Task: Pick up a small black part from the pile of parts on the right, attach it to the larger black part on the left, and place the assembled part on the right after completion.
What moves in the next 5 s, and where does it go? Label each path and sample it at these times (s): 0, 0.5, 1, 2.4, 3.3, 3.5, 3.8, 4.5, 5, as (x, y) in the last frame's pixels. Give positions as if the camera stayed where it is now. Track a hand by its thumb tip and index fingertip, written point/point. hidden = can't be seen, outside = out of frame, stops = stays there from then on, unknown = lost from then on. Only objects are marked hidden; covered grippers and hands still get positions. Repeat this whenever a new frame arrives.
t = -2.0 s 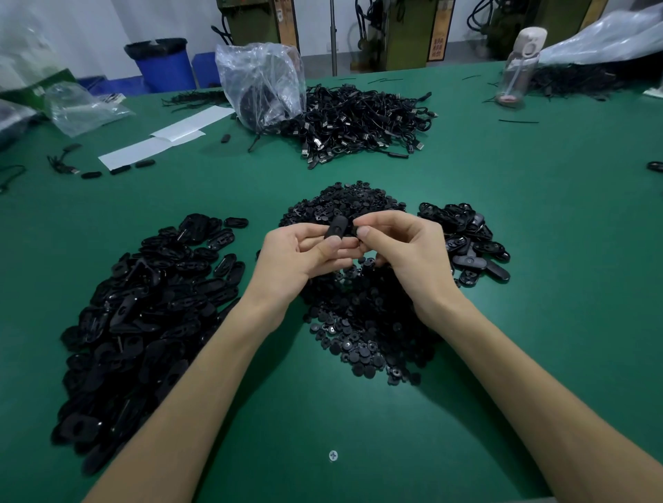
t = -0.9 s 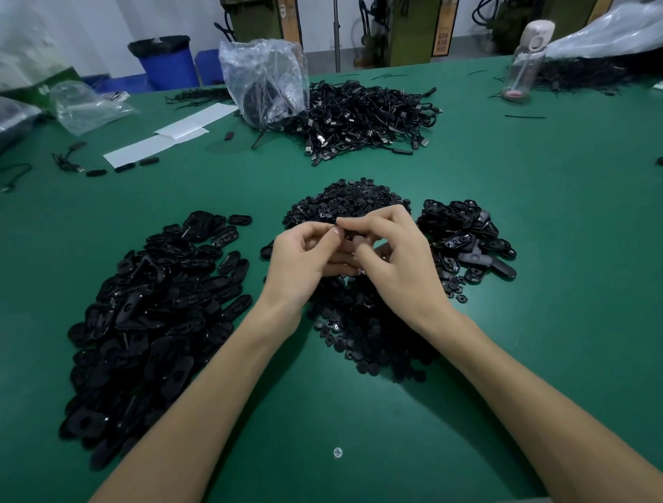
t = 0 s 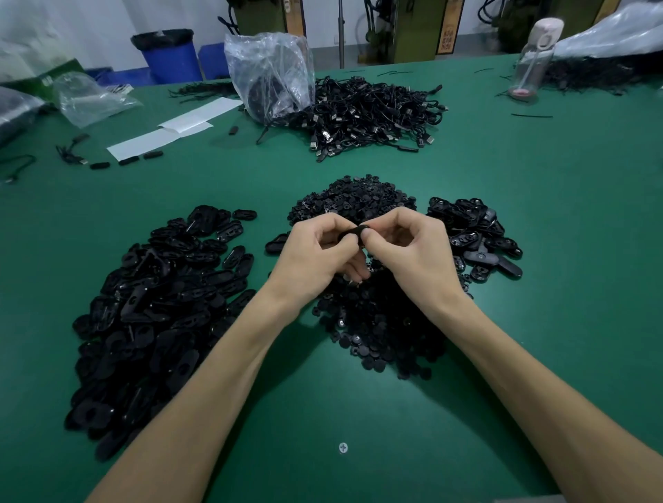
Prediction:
black oval plastic shell: (357, 231) (362, 230) (455, 218) stops
black oval plastic shell: hidden hidden hidden (336, 241) (331, 235) (335, 237) (346, 236) (347, 235) (351, 232)
left hand: (349, 241)/(359, 243) (354, 240)/(363, 241) (235, 245)/(222, 255) (347, 237)/(352, 245) (332, 234)/(351, 227) (342, 236)/(347, 230) (336, 240)/(342, 227) (342, 236)/(342, 226) (337, 233)/(343, 224)
right hand: (365, 234)/(364, 234) (369, 229)/(368, 230) (463, 220)/(465, 215) (363, 235)/(364, 238) (369, 232)/(368, 235) (372, 229)/(371, 230) (370, 234)/(362, 227) (365, 234)/(362, 231) (371, 230)/(365, 222)

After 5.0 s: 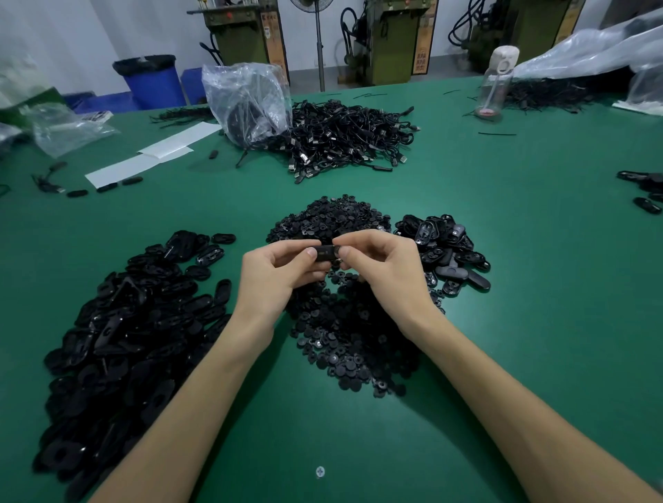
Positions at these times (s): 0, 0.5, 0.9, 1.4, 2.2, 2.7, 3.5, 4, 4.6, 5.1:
black oval plastic shell: (325, 253) (321, 252) (324, 252) (327, 262) (324, 254) (330, 255) (334, 247) (330, 258) (333, 254) (398, 225)
left hand: (312, 255)/(318, 246) (309, 253)/(316, 244) (310, 251)/(316, 244) (315, 253)/(321, 246) (323, 270)/(317, 247) (334, 267)/(328, 249) (327, 257)/(323, 246) (328, 268)/(329, 255) (329, 263)/(328, 248) (218, 249)/(225, 224)
right hand: (344, 251)/(338, 244) (341, 251)/(335, 244) (346, 247)/(342, 240) (341, 250)/(340, 248) (340, 253)/(342, 249) (340, 253)/(339, 252) (345, 241)/(336, 228) (340, 257)/(334, 255) (343, 250)/(339, 247) (407, 216)/(403, 211)

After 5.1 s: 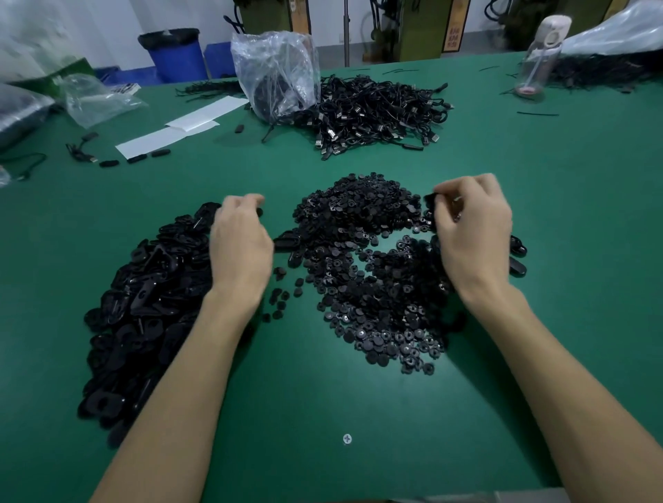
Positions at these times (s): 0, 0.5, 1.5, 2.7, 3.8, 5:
black oval plastic shell: hidden hidden (348, 226) (360, 221) (358, 219) (362, 224)
left hand: (248, 220)/(254, 195) (239, 216)/(240, 217) (342, 241)/(346, 218) (360, 238)/(355, 219) (352, 233)/(351, 215) (363, 235)/(363, 221)
right hand: (443, 193)/(438, 189) (362, 252)/(370, 232) (377, 225)/(372, 222) (377, 226)/(379, 223) (377, 220)/(380, 216) (375, 229)/(378, 232)

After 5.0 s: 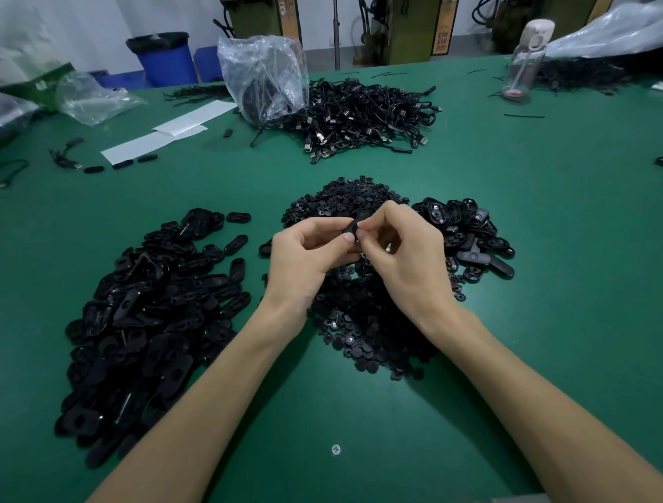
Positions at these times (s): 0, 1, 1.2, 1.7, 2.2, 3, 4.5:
black oval plastic shell: (350, 229) (354, 232) (355, 232) (353, 232) (358, 231) (356, 230) (456, 222)
black oval plastic shell: (235, 245) (235, 245) (235, 245) (235, 245) (235, 245) (235, 245) (336, 228)
left hand: (351, 240)/(351, 226) (353, 239)/(349, 233) (351, 241)/(351, 233) (351, 241)/(351, 232) (353, 240)/(356, 227) (351, 241)/(355, 225) (336, 233)/(338, 225)

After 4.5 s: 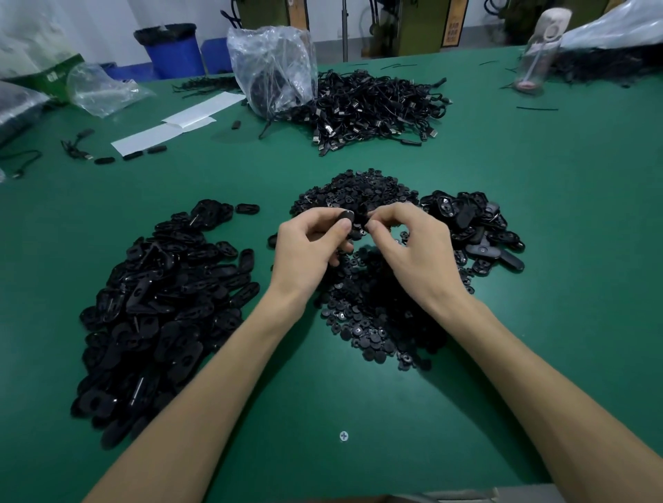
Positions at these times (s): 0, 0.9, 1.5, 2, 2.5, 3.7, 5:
black oval plastic shell: (346, 219) (349, 217) (352, 218) (347, 217) (355, 216) (349, 212) (363, 216)
left hand: (345, 224)/(347, 217) (340, 227)/(345, 211) (341, 229)/(344, 213) (340, 229)/(340, 212) (348, 234)/(349, 215) (350, 220)/(348, 214) (365, 222)/(374, 221)
right hand: (373, 222)/(371, 228) (373, 224)/(368, 220) (373, 223)/(363, 214) (368, 225)/(358, 215) (378, 219)/(378, 215) stops

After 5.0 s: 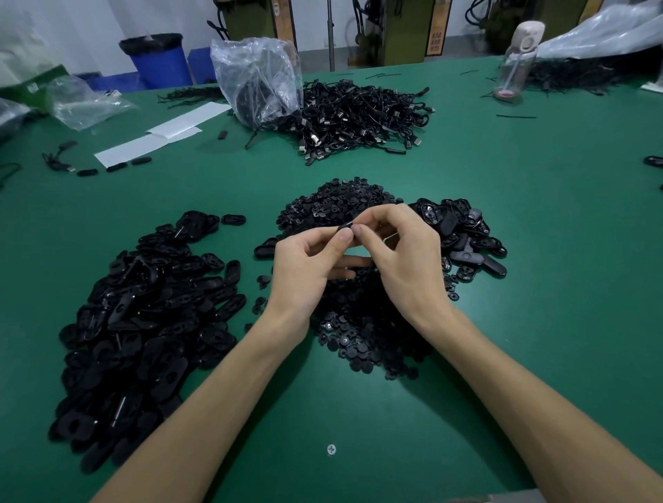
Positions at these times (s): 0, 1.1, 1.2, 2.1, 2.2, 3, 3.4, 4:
left hand: (349, 232)/(358, 231) (342, 233)/(344, 233) (342, 235)/(349, 232) (345, 237)/(353, 228) (345, 238)/(352, 230) (348, 240)/(354, 226) (337, 230)/(345, 219) (229, 244)/(218, 249)
right hand: (358, 227)/(358, 227) (357, 222)/(354, 234) (360, 221)/(357, 233) (361, 220)/(360, 235) (360, 219)/(359, 235) (362, 220)/(360, 231) (355, 222)/(358, 230) (445, 218)/(445, 211)

